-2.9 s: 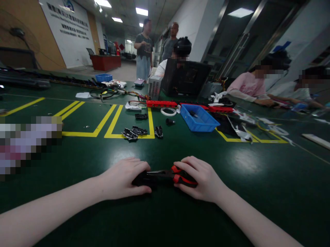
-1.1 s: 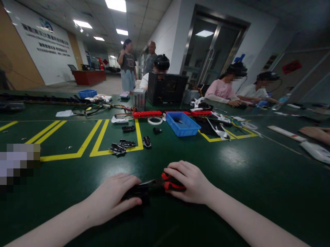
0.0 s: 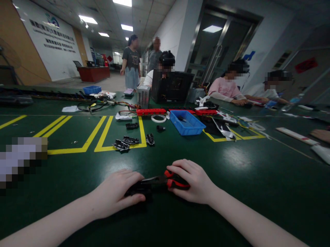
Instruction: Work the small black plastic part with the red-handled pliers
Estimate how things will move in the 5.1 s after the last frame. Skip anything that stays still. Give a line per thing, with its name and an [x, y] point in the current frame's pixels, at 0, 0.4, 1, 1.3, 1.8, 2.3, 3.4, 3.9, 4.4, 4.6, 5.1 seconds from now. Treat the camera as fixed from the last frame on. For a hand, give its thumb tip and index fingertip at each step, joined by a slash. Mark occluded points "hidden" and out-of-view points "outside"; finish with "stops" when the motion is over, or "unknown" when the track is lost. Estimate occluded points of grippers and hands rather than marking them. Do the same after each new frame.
left hand: [145, 194]/[145, 186] [146, 194]/[145, 186] [143, 198]/[145, 184] [144, 197]/[145, 185] [146, 196]/[145, 186] [146, 196]/[145, 187] [146, 197]/[146, 186] [146, 196]/[146, 185] [146, 195]/[145, 185] [145, 194]/[149, 181] [144, 193]/[149, 175]

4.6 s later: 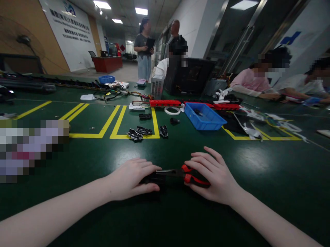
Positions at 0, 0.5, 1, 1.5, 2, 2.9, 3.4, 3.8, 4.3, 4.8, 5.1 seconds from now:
right hand: [188, 180]/[185, 165] [187, 179]/[183, 164] [186, 177]/[183, 162] [186, 180]/[183, 165] [187, 181]/[182, 165] [188, 180]/[182, 165] [191, 180]/[183, 163] [190, 180]/[183, 164] [191, 178]/[184, 163] [193, 173]/[185, 161] [193, 173]/[186, 159]

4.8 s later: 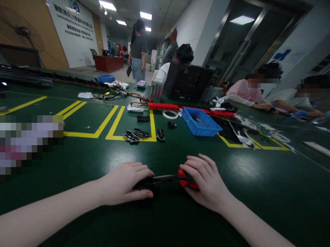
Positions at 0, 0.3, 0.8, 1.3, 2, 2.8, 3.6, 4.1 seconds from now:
left hand: [153, 193]/[156, 180] [154, 192]/[160, 175] [152, 196]/[162, 174] [152, 198]/[160, 180] [152, 199]/[159, 181] [153, 199]/[151, 183] [152, 199]/[153, 185] [152, 199]/[154, 184]
right hand: [187, 178]/[181, 165] [187, 178]/[181, 164] [180, 186]/[177, 168] [180, 188]/[177, 170] [180, 187]/[176, 170] [179, 188]/[175, 169] [181, 190]/[177, 170] [181, 189]/[177, 170]

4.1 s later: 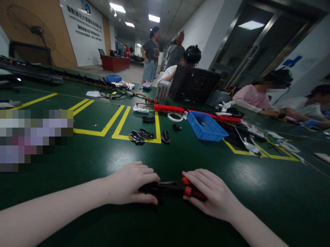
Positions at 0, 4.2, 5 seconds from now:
left hand: [157, 202]/[159, 186] [142, 199]/[142, 201] [153, 196]/[159, 193]

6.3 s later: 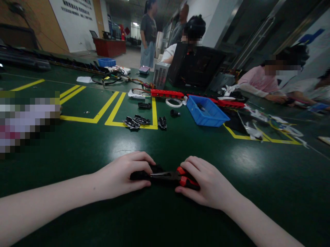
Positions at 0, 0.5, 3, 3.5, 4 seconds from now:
small black plastic part: [147, 174] [146, 175] [155, 177] [155, 177] [149, 175]
right hand: [176, 187]/[180, 171] [176, 187]/[178, 170] [177, 184]/[179, 161] [182, 179]/[182, 161] [185, 180]/[183, 163]

